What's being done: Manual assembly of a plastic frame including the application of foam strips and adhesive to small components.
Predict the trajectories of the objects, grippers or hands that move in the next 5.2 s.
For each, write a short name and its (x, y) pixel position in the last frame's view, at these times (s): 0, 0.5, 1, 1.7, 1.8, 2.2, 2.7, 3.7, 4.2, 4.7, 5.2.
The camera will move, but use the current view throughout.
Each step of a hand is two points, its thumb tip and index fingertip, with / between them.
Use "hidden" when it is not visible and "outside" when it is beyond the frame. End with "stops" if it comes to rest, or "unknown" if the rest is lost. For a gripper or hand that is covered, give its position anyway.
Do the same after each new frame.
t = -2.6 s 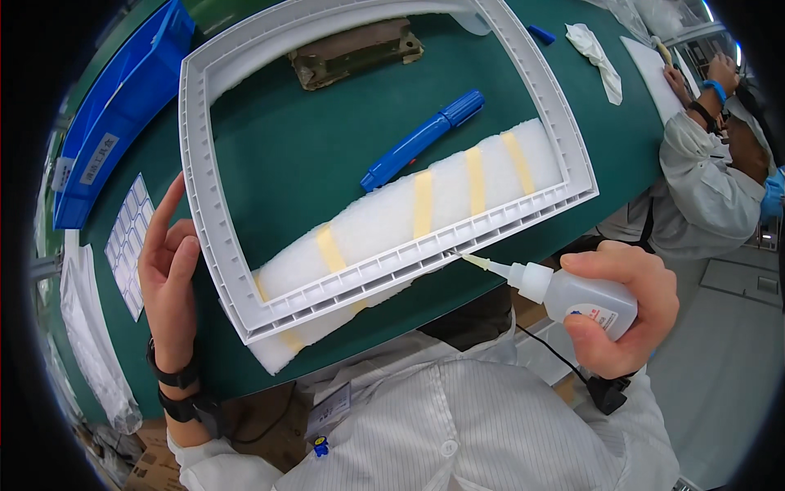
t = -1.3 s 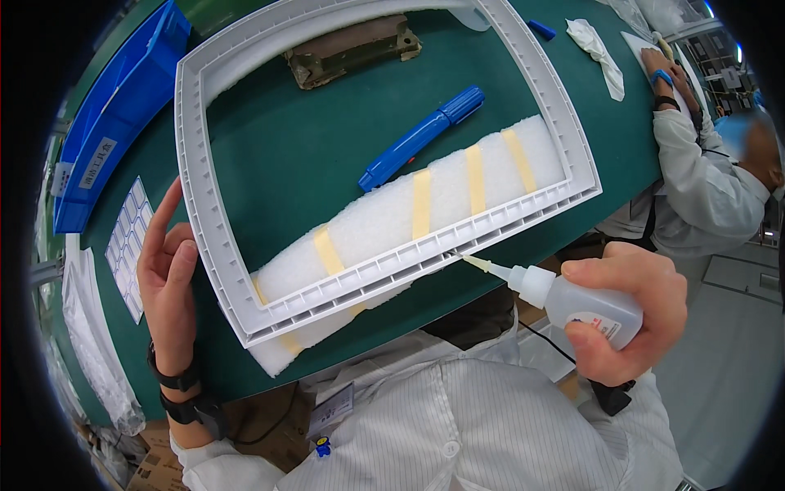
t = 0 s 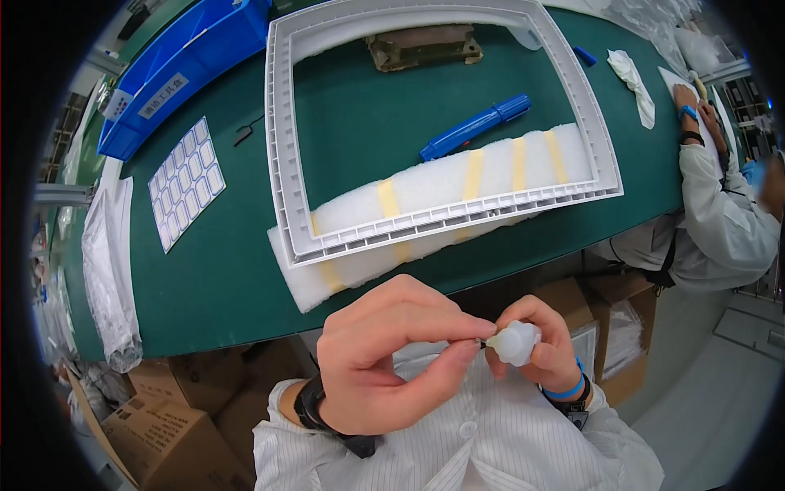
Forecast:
small translucent glue bottle: (519, 342) (522, 333) (521, 329) (506, 349) (503, 351) (493, 355) (514, 349) (502, 356) (522, 353) (542, 361) (549, 363)
left hand: (455, 345)/(476, 331) (458, 361)/(485, 343) (432, 352)/(459, 335) (430, 355)/(464, 345) (429, 354)/(460, 346) (423, 361)/(451, 359) (387, 357)/(410, 343) (433, 351)/(456, 355) (405, 352)/(435, 344) (483, 363)/(501, 343) (501, 355)/(511, 338)
right hand: (539, 351)/(497, 324) (531, 348)/(502, 311) (515, 342)/(528, 309) (493, 358)/(482, 332) (488, 361)/(477, 334) (480, 363)/(475, 343) (495, 354)/(490, 334) (483, 361)/(481, 339) (502, 360)/(494, 340) (524, 382)/(499, 362) (533, 379)/(503, 364)

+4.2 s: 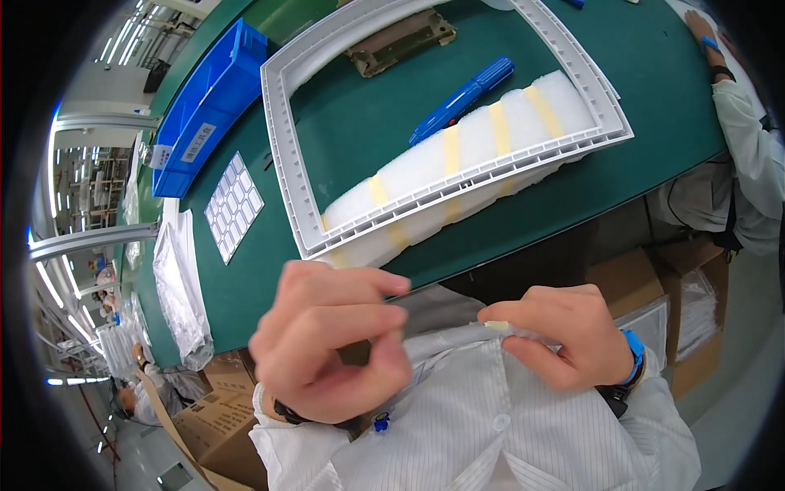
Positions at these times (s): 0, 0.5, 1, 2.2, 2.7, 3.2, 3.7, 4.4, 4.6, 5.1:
small translucent glue bottle: (530, 333) (546, 341) (554, 343) (558, 323) (549, 341) (553, 347) (558, 347) (557, 350) (565, 348) (656, 162)
left hand: (380, 325)/(390, 316) (463, 340)/(478, 319) (481, 332)/(489, 314) (469, 335)/(482, 328) (477, 355)/(487, 349) (486, 357)/(499, 351) (493, 355)/(500, 348) (503, 357)/(507, 352) (504, 350)/(510, 342) (454, 332)/(493, 327)
right hand: (511, 340)/(494, 317) (526, 364)/(494, 341) (536, 362)/(497, 343) (542, 331)/(524, 326) (545, 333)/(522, 346) (552, 336)/(525, 357) (558, 331)/(529, 357) (553, 338)/(527, 356) (571, 336)/(541, 353) (677, 150)/(662, 130)

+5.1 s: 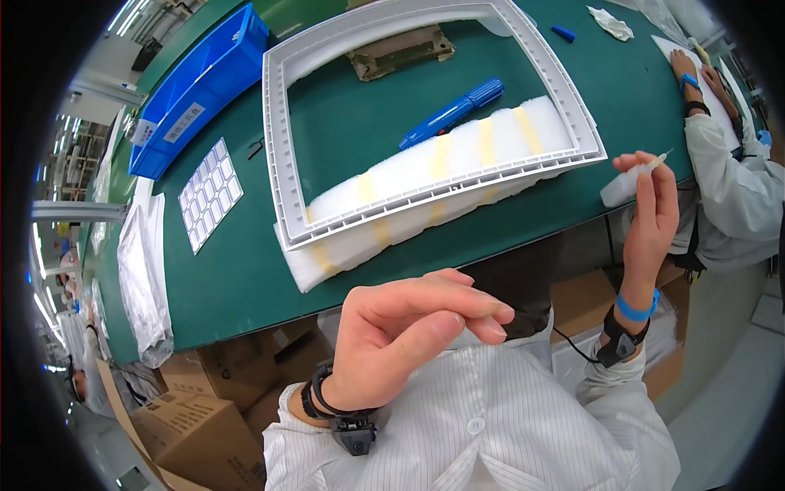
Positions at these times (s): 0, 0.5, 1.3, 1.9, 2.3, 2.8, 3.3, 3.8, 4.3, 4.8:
small translucent glue bottle: (624, 185) (620, 170) stops
left hand: (448, 321)/(484, 317) (442, 328)/(436, 321) (460, 333)/(487, 300) (468, 346)/(492, 304) (470, 346)/(495, 305) (460, 344)/(488, 303) (467, 339)/(493, 298) (474, 340)/(476, 328) (475, 343)/(474, 335) (479, 350)/(477, 341)
right hand: (646, 174)/(633, 157) (637, 165)/(637, 146) (510, 319)/(519, 299) (501, 309)/(500, 288) (498, 312)/(500, 299) (498, 311)/(497, 295) (501, 306)/(500, 292) (498, 336)/(494, 322) (498, 336)/(494, 324) (498, 339)/(495, 328)

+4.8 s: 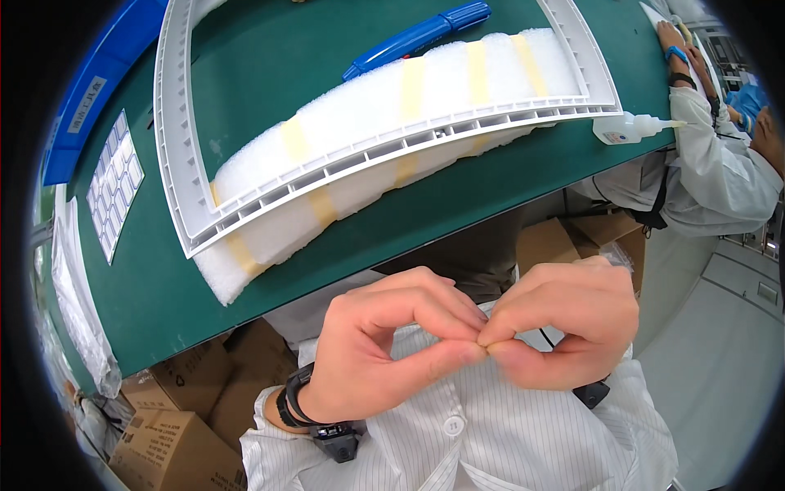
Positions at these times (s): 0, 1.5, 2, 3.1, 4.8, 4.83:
left hand: (474, 356)/(471, 346) (482, 388)/(478, 377) (481, 383)/(480, 378) (480, 378)/(478, 372) (487, 380)/(485, 374) (487, 379)/(485, 373)
right hand: (496, 339)/(498, 332) (501, 359)/(502, 354) (502, 359)/(503, 359) (501, 353)/(508, 347) (500, 362)/(510, 349) (500, 363)/(510, 351)

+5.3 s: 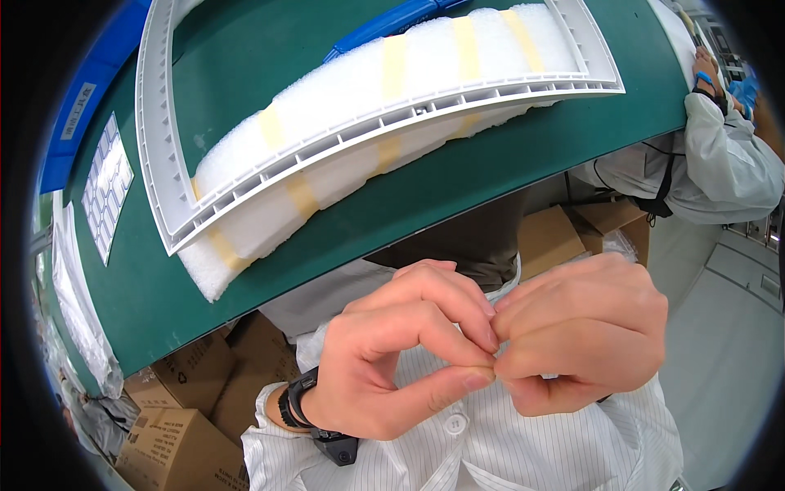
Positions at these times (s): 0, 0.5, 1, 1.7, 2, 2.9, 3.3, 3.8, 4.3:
left hand: (478, 382)/(477, 378) (480, 388)/(479, 380) (483, 397)/(481, 383) (483, 399)/(476, 384) (483, 408)/(476, 383) stops
right hand: (510, 350)/(516, 349) (500, 359)/(508, 357) (495, 365)/(501, 376) (495, 376)/(500, 381) (496, 376)/(502, 383) (495, 378)/(501, 393) (493, 378)/(499, 389) (492, 379)/(493, 390) (493, 370)/(495, 384)

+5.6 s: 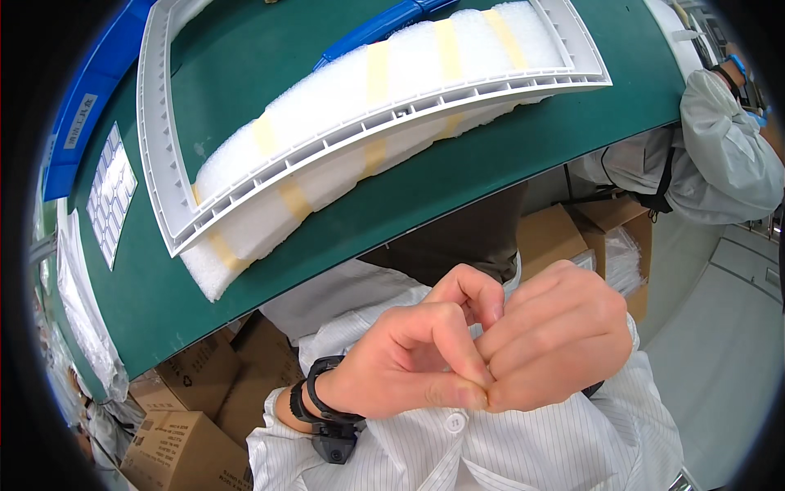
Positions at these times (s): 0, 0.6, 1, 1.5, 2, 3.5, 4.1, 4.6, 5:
left hand: (471, 417)/(469, 388) (476, 419)/(471, 393) (471, 420)/(472, 388) (470, 417)/(474, 392) (475, 411)/(472, 388) (464, 353)/(486, 323) (449, 345)/(479, 325) (455, 337)/(482, 319) (456, 339)/(484, 322)
right hand: (487, 374)/(494, 382) (496, 384)/(495, 387) (484, 372)/(491, 382) (490, 381)/(489, 386) (497, 378)/(493, 385) (500, 322)/(499, 308) (505, 311)/(506, 305) (499, 308)/(501, 301) (501, 305)/(505, 302)

